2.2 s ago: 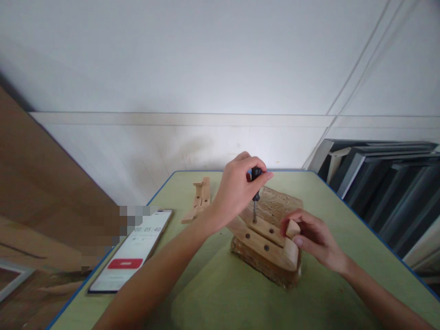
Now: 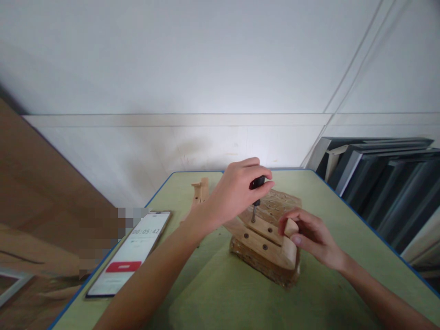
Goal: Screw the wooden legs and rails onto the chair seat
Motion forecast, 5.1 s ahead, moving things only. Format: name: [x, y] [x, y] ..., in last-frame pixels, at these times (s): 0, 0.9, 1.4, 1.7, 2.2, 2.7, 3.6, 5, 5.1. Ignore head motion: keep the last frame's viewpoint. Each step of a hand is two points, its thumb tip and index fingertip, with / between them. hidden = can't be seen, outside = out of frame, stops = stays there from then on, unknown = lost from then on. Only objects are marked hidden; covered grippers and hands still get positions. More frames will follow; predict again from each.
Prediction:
left hand: [272, 182]/[273, 182] [274, 192]/[277, 179] [275, 189]/[285, 180] [274, 187]/[280, 185] [277, 188]/[272, 181] [278, 186]/[272, 177] [274, 188]/[281, 178] [271, 185]/[272, 182] [276, 186]/[268, 183]

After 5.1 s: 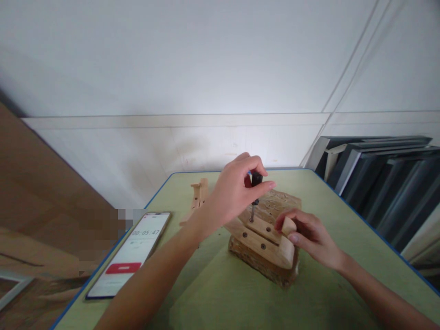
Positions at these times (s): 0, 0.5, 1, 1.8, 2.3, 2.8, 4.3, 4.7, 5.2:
left hand: [274, 185]/[266, 182] [271, 182]/[267, 180] [275, 189]/[277, 176] [270, 186]/[280, 186] [271, 186]/[278, 184] [273, 181]/[269, 180] [272, 185]/[268, 178] [270, 187]/[269, 184] [265, 186]/[269, 184]

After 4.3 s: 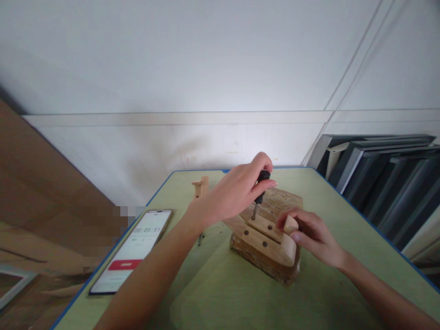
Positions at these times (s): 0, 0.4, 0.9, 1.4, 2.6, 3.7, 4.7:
left hand: [274, 183]/[271, 176] [272, 185]/[271, 182] [267, 184]/[272, 182] [266, 181]/[267, 182] [271, 183]/[271, 182] [263, 187]/[273, 182] [273, 182]/[267, 182]

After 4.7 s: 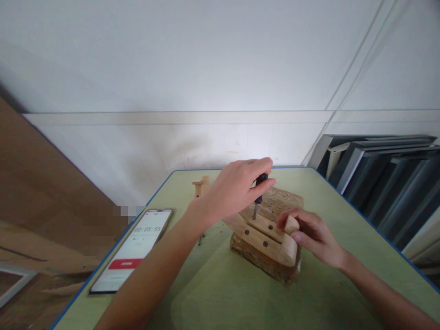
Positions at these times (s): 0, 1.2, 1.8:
left hand: [275, 182]/[268, 181] [272, 189]/[279, 178] [265, 187]/[274, 179]

